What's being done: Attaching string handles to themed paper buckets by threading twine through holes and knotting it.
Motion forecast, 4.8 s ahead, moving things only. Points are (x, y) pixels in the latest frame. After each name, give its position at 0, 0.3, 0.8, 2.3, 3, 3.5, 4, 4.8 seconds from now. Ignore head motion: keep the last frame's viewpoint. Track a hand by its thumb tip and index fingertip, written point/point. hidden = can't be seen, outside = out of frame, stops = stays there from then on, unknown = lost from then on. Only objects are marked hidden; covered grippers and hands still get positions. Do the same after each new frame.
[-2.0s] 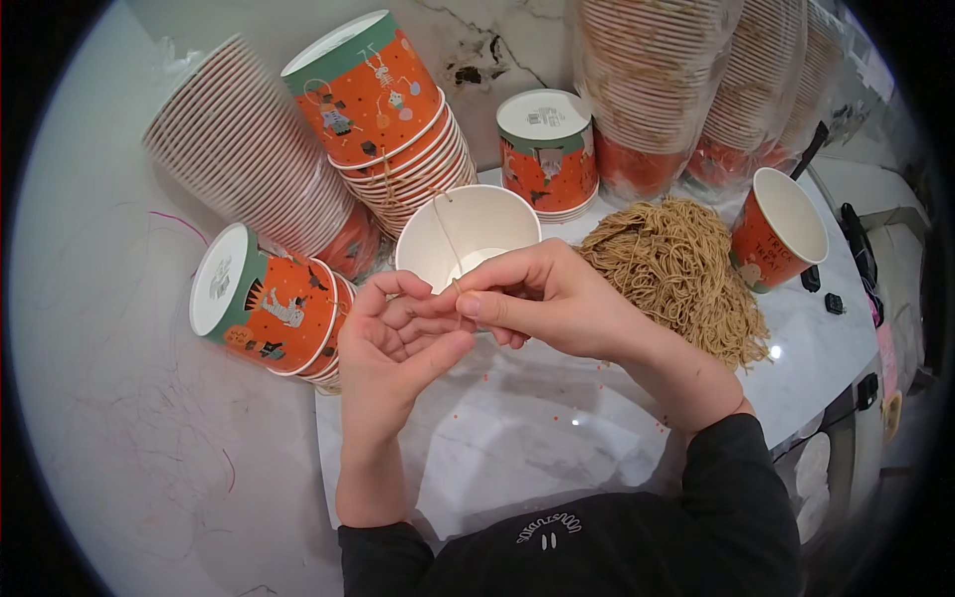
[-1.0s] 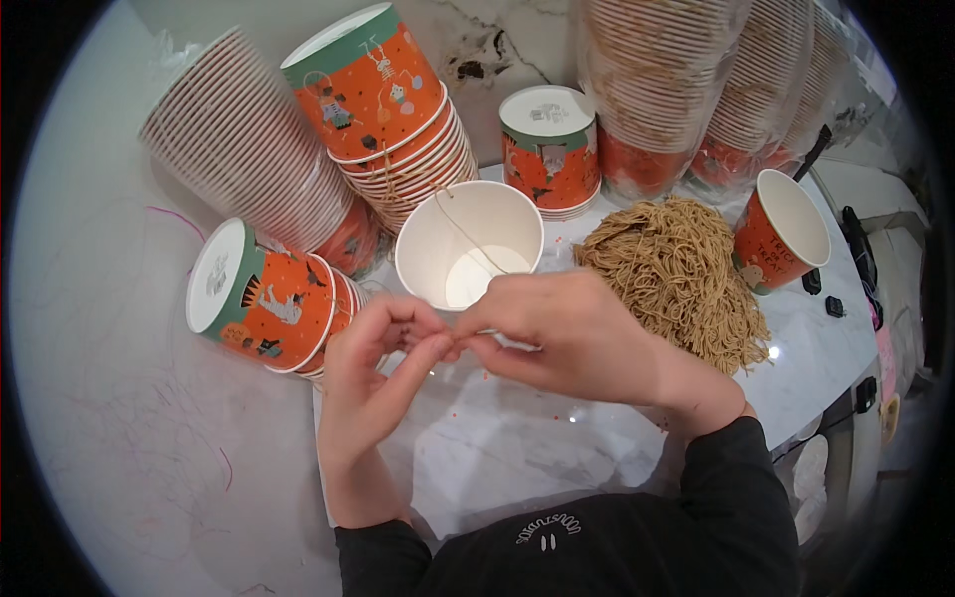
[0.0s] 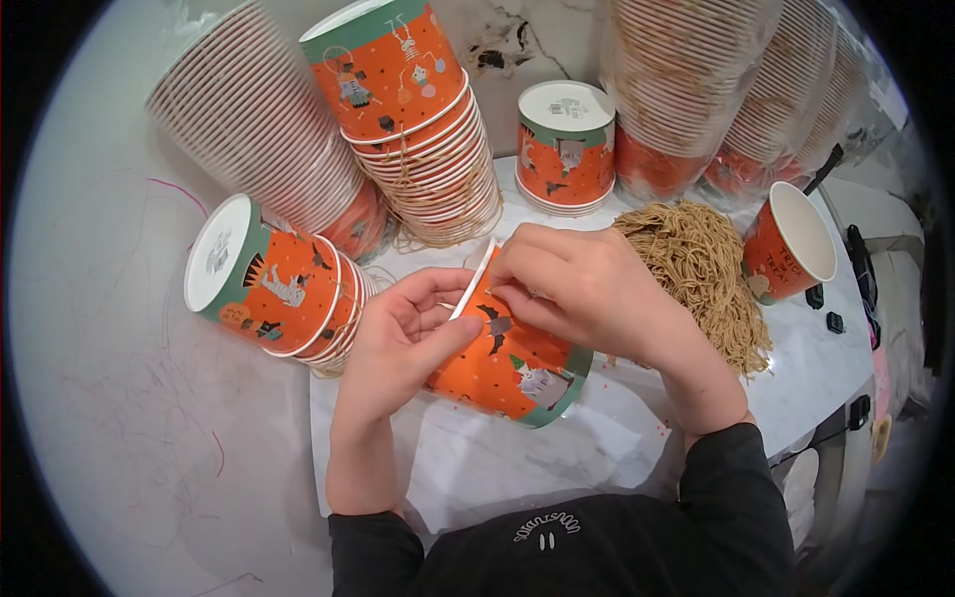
orange and green Halloween paper bucket: (504, 346) (510, 346) (537, 347) (508, 333) (534, 376) (523, 375) (520, 384) (531, 384)
piece of tan twine: (460, 297) (459, 331) (458, 377) (501, 343) (497, 435) (484, 339) (510, 374) (498, 389)
left hand: (474, 318)/(477, 278) (467, 301)/(485, 272) (489, 292)/(500, 289) (486, 343)/(492, 344) (474, 307)/(479, 292) (454, 288)/(452, 271) (455, 296)/(457, 293) (485, 323)/(473, 304)
right hand: (510, 296)/(512, 278) (516, 289)/(513, 275) (519, 281)/(512, 272) (525, 346)/(515, 319) (523, 303)/(509, 290) (522, 299)/(498, 289) (490, 315)/(480, 299) (494, 304)/(481, 291)

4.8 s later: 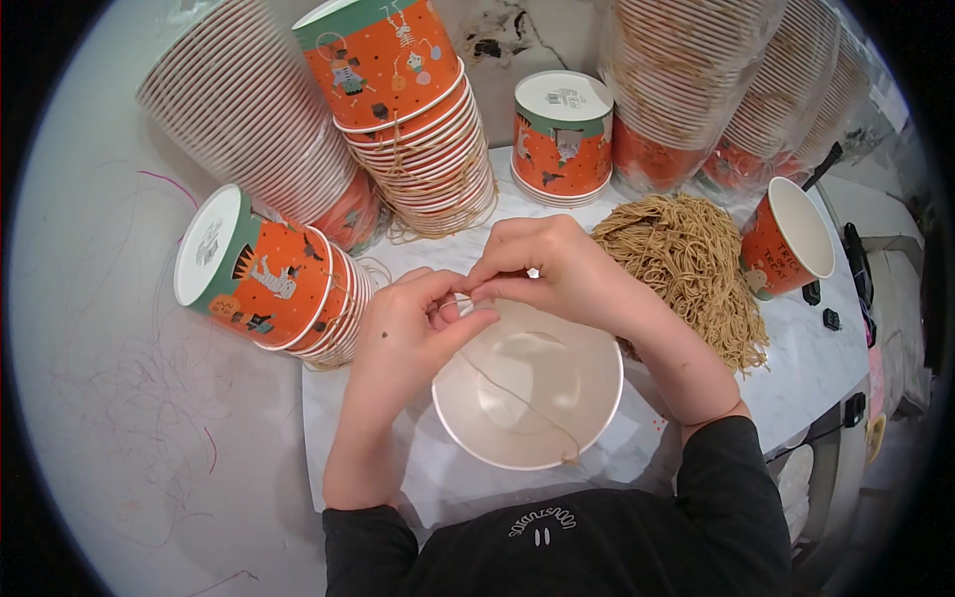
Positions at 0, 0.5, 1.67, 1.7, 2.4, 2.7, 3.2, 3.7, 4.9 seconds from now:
left hand: (479, 315)/(468, 295) (477, 291)/(469, 296) (443, 331)/(435, 317) (447, 329)/(438, 315) (456, 295)/(442, 288) (462, 303)/(449, 296) (462, 305)/(465, 288) (456, 281)/(460, 281) (472, 286)/(473, 275)
right hand: (489, 296)/(475, 283) (490, 296)/(483, 267) (493, 272)/(490, 265) (491, 272)/(488, 266) (487, 279)/(478, 270) (484, 295)/(478, 285) (482, 304)/(475, 281) (468, 325)/(477, 288) (483, 287)/(484, 277)

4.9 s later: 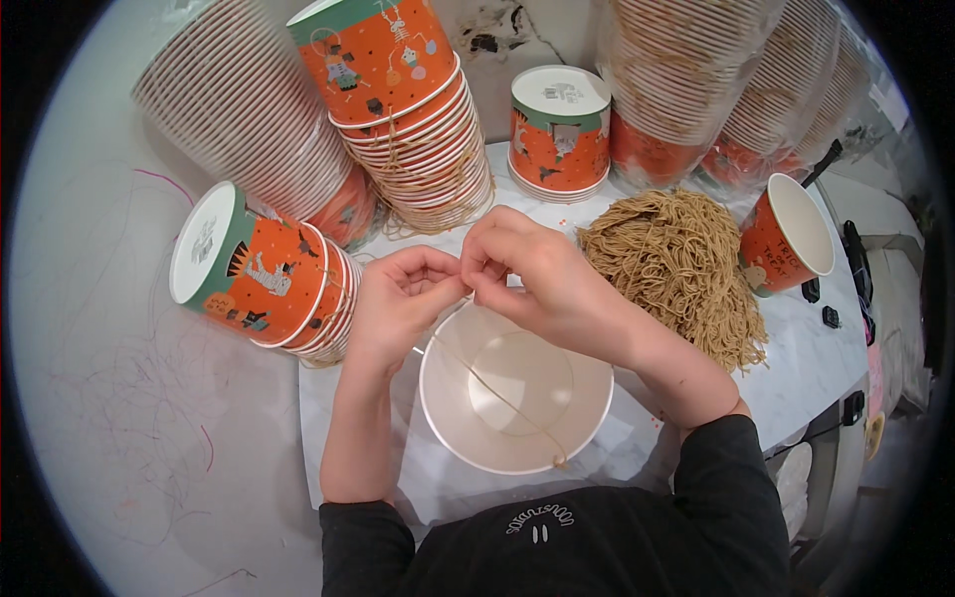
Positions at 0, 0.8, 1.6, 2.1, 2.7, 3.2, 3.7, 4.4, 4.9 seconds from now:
orange and green Halloween paper bucket: (516, 382) (509, 379) (510, 376) (511, 378) (508, 375) (509, 403) (418, 340) (205, 252) (257, 268)
piece of tan twine: (477, 376) (474, 379) (472, 378) (470, 383) (470, 360) (427, 428) (349, 448) hidden hidden
left hand: (465, 283)/(466, 272) (465, 265)/(462, 255) (459, 282)/(451, 274) (454, 279)/(451, 274) (442, 278)/(430, 250) (359, 357)/(309, 353) (334, 524)/(271, 511) (215, 379)/(189, 367) (232, 311)/(209, 280)
right hand: (475, 284)/(477, 274) (475, 256)/(471, 256) (474, 264)/(468, 257) (473, 276)/(468, 271) (468, 299)/(453, 275) (487, 341)/(485, 322) (488, 315)/(470, 318) (269, 223)/(222, 169) (487, 274)/(464, 205)

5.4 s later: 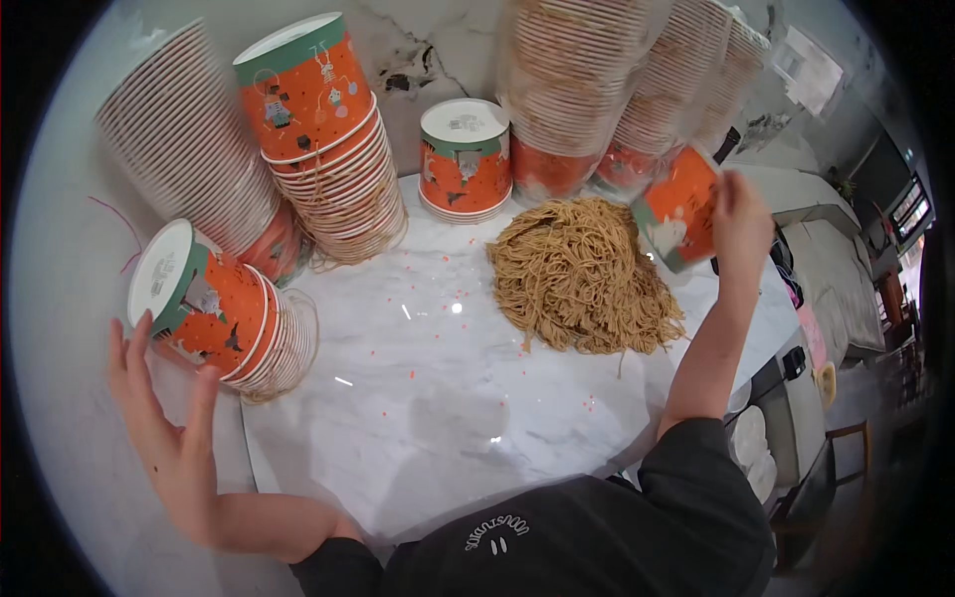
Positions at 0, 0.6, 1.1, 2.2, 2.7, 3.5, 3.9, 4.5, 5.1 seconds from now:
orange and green Halloween paper bucket: (680, 209) (351, 330) (365, 326) (406, 319) (413, 327) (424, 333) (420, 337) (407, 346) (403, 334)
piece of tan twine: hidden hidden hidden (445, 435) (456, 418) (454, 421) (453, 425) (448, 428) (378, 326)
left hand: (202, 373)/(144, 318) (377, 368)/(374, 322) (383, 342)/(376, 278) (308, 339)/(325, 319) (378, 358)/(371, 287) (387, 355)/(371, 276) (365, 319)/(380, 281) (383, 303)/(391, 296) (362, 330)/(354, 324)
right hand: (713, 188)/(714, 186) (516, 302)/(504, 289) (473, 340)/(461, 320) (442, 218)/(441, 219) (423, 275)/(421, 272) (421, 300)/(415, 282) (421, 301)/(417, 284) (412, 296)/(406, 281) (413, 291)/(404, 271)

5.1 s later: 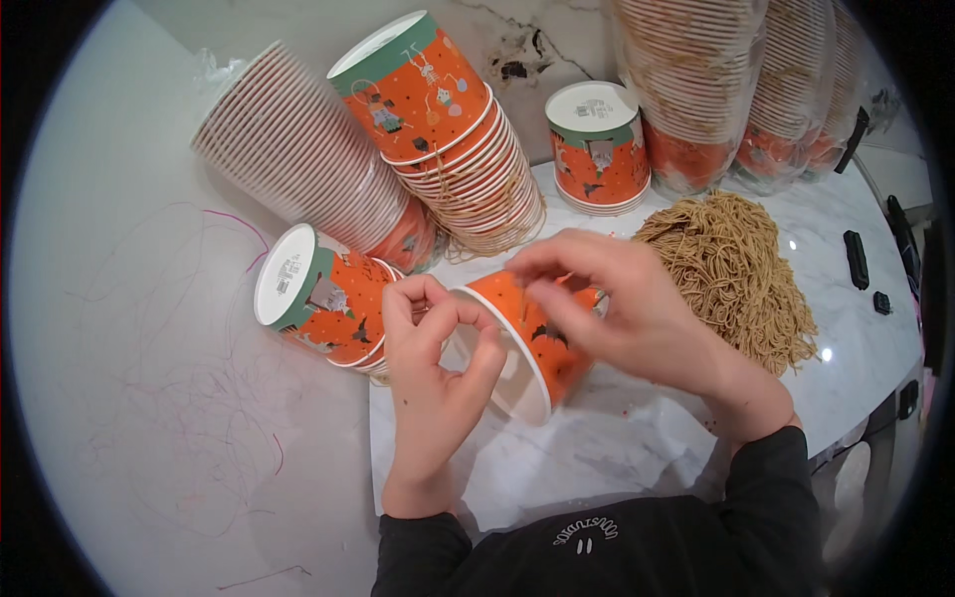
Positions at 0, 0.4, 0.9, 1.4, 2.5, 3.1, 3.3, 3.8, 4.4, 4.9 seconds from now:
orange and green Halloween paper bucket: (525, 343) (543, 387) (592, 412) (570, 402) (547, 405) (553, 405) (556, 410) (550, 413) (545, 430) (537, 453)
piece of tan twine: (503, 331) (500, 331) (521, 279) (478, 275) (525, 313) (524, 319) (528, 322) (518, 331) (511, 298) (491, 324)
left hand: (486, 335)/(477, 328) (482, 327)/(485, 334) (516, 290)/(544, 271) (471, 278)/(481, 237) (494, 292)/(507, 272) (513, 310)/(513, 292) (515, 320)/(517, 298) (512, 311)/(511, 308) (500, 329)/(494, 332) (501, 363)/(503, 354)
right hand: (537, 303)/(530, 280) (525, 342)/(512, 333) (539, 349)/(522, 347) (526, 322)/(524, 311) (515, 299)/(514, 300) (523, 303)/(519, 298) (530, 305)/(529, 292) (526, 328)/(534, 310) (516, 354)/(526, 335) (518, 381)/(511, 369)

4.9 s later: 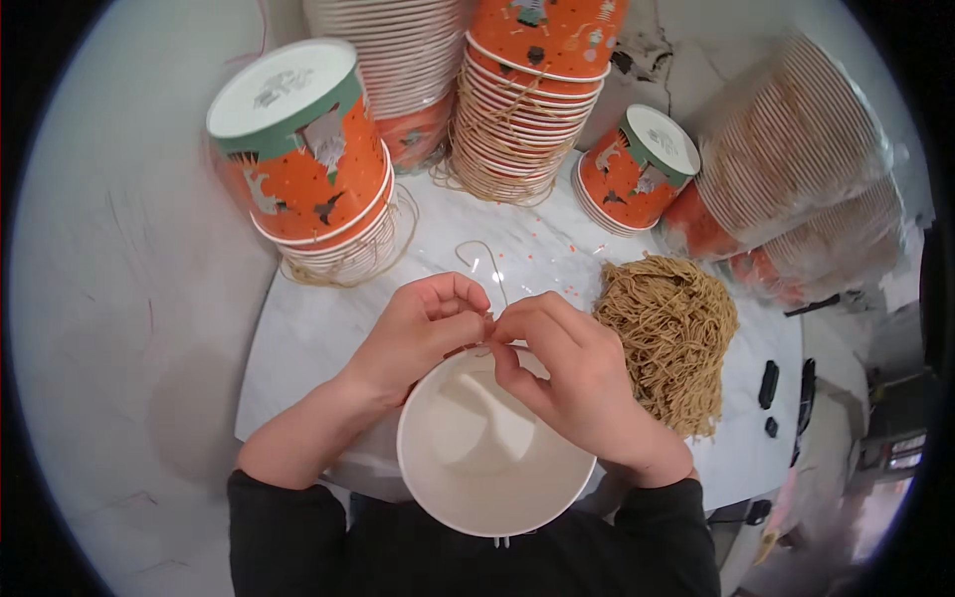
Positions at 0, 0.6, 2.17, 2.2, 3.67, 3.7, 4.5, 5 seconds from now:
orange and green Halloween paper bucket: (495, 440) (484, 449) (455, 438) (455, 438) (468, 442) (469, 442) (459, 442) (456, 442)
piece of tan twine: (497, 278) (460, 303) (416, 305) (417, 305) (434, 286) stops
left hand: (483, 324)/(486, 314) (466, 358)/(445, 326) (427, 334)/(380, 319) (427, 335)/(379, 319) (434, 362)/(435, 350) (435, 363)/(436, 351) (442, 353)/(436, 349) (426, 338)/(429, 345)
right hand: (503, 354)/(510, 340) (488, 369)/(484, 350) (451, 344)/(449, 328) (452, 343)/(451, 327) (481, 344)/(479, 342) (481, 344)/(479, 342) (471, 366)/(470, 350) (474, 369)/(476, 361)

